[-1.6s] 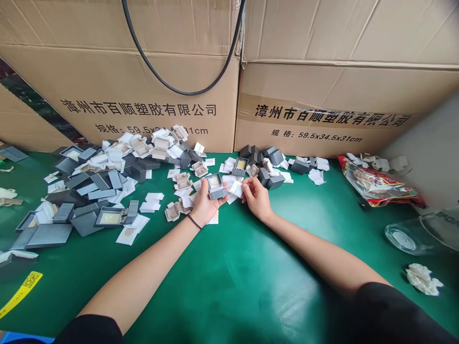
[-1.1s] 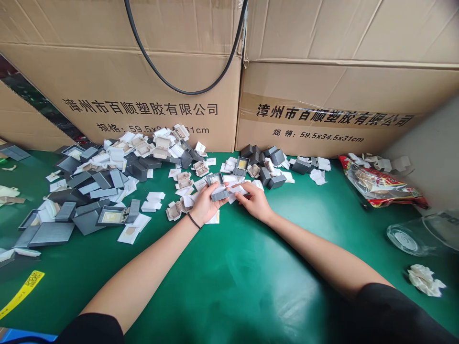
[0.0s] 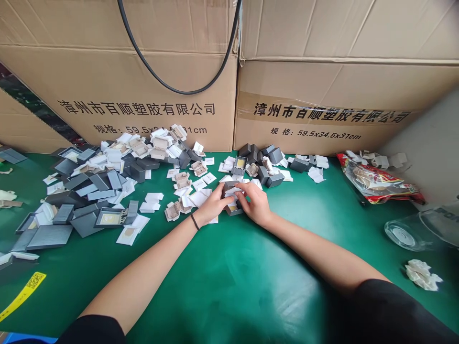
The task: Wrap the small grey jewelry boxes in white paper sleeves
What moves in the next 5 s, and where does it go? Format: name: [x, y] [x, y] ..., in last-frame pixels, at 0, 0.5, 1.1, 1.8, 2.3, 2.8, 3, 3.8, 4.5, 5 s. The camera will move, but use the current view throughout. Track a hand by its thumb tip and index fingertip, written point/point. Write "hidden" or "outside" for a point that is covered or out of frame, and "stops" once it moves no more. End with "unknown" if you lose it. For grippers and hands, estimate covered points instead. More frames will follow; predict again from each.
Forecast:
grey hinged jewelry box: [232, 198] [233, 198] [221, 193] [223, 196] [230, 205] [233, 204] [233, 207] [229, 202] [222, 198] [212, 192]
white paper sleeve: [232, 193] [233, 199] [222, 191] [223, 196] [229, 205] [230, 204] [232, 209] [227, 205] [222, 199] [212, 192]
left hand: [236, 197]/[237, 185] [234, 193]/[235, 184] [223, 182]/[229, 184] [223, 181]/[229, 181] [235, 190]/[236, 186] [231, 189]/[235, 186] [236, 195]/[238, 187] [230, 193]/[233, 181] [223, 191]/[225, 179] [211, 185]/[213, 174]
right hand: [239, 193]/[232, 186] [238, 193]/[228, 188] [235, 192]/[231, 177] [238, 190]/[234, 183] [237, 194]/[231, 189] [235, 194]/[231, 192] [235, 194]/[232, 190] [231, 198]/[232, 178] [244, 185]/[240, 179] [233, 194]/[237, 183]

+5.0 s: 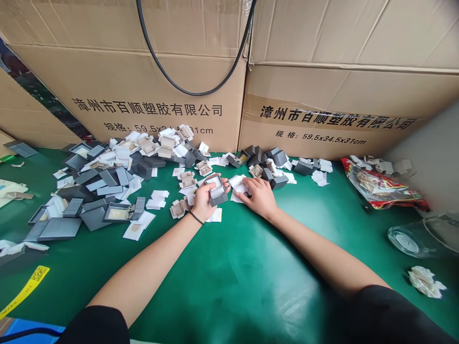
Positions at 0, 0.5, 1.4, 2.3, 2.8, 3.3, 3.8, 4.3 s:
grey hinged jewelry box: [217, 191] [219, 194] [224, 204] [224, 203] [225, 204] [225, 206] [223, 194] [227, 197]
white paper sleeve: [217, 191] [219, 196] [224, 204] [224, 204] [225, 206] [225, 207] [223, 196] [227, 196]
white paper sleeve: [238, 183] [240, 178] [239, 178] [239, 179] [241, 181] [240, 182] [247, 178] [248, 177]
left hand: [216, 184]/[219, 174] [220, 186]/[226, 178] [226, 194]/[234, 183] [226, 196]/[234, 189] [228, 198]/[237, 191] [228, 199]/[237, 193] [223, 185]/[225, 171] [224, 181]/[228, 174]
right hand: [238, 193]/[241, 183] [243, 188]/[242, 181] [241, 190]/[244, 176] [243, 190]/[244, 176] [242, 190]/[244, 176] [241, 191]/[240, 178] [246, 186]/[248, 174] [246, 185]/[249, 174]

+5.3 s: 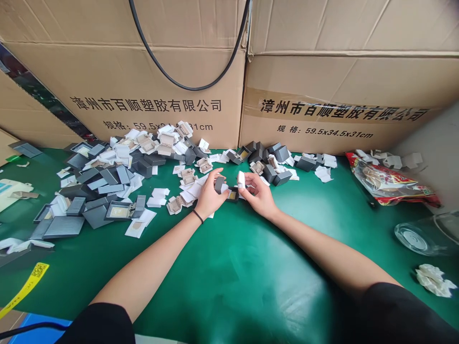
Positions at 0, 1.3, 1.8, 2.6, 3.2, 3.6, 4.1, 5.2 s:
white paper sleeve: [241, 181] [239, 182] [235, 187] [234, 189] [232, 189] [235, 191] [238, 192] [234, 192]
left hand: [228, 191]/[223, 170] [228, 199]/[229, 169] [231, 201]/[229, 169] [230, 199]/[228, 170] [230, 199]/[232, 174] [231, 199]/[233, 178] [232, 199]/[229, 172] [231, 200]/[230, 172]
right hand: [241, 189]/[241, 177] [238, 191]/[239, 177] [235, 196]/[235, 182] [234, 199]/[235, 192] [235, 200]/[236, 199] [237, 196]/[235, 184] [237, 197]/[233, 189] [236, 201]/[230, 195]

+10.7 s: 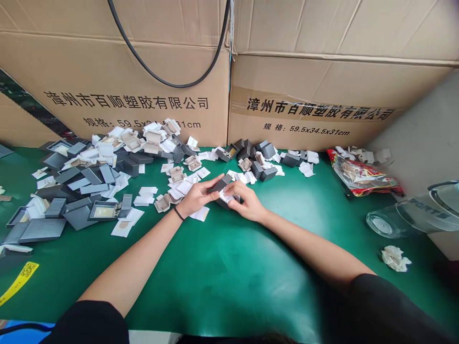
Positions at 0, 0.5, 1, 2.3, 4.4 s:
grey hinged jewelry box: [224, 189] [230, 186] [228, 188] [236, 187] [266, 153]
left hand: [220, 192]/[223, 174] [218, 183]/[219, 167] [227, 188]/[229, 184] [231, 201]/[226, 185] [256, 165]/[262, 150]
right hand: [226, 203]/[227, 198] [232, 183]/[234, 190] [231, 186]/[231, 187] [233, 191]/[233, 187] [264, 160]/[260, 158]

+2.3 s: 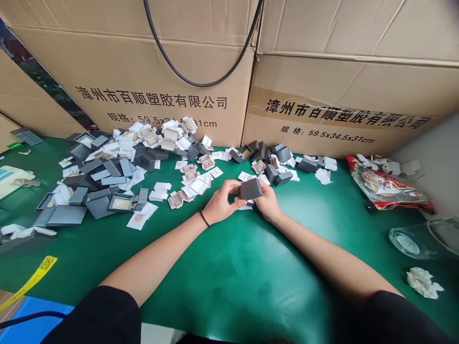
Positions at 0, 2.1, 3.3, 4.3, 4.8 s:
grey hinged jewelry box: [250, 189] [284, 156] [282, 153] stops
left hand: [245, 203]/[241, 186] [273, 168]/[280, 152] [204, 180]/[204, 173] [169, 171]/[169, 168] [166, 163]/[160, 153]
right hand: [248, 192]/[247, 188] [281, 164]/[277, 161] [227, 214]/[220, 197] [222, 192]/[214, 185] [234, 177]/[228, 172]

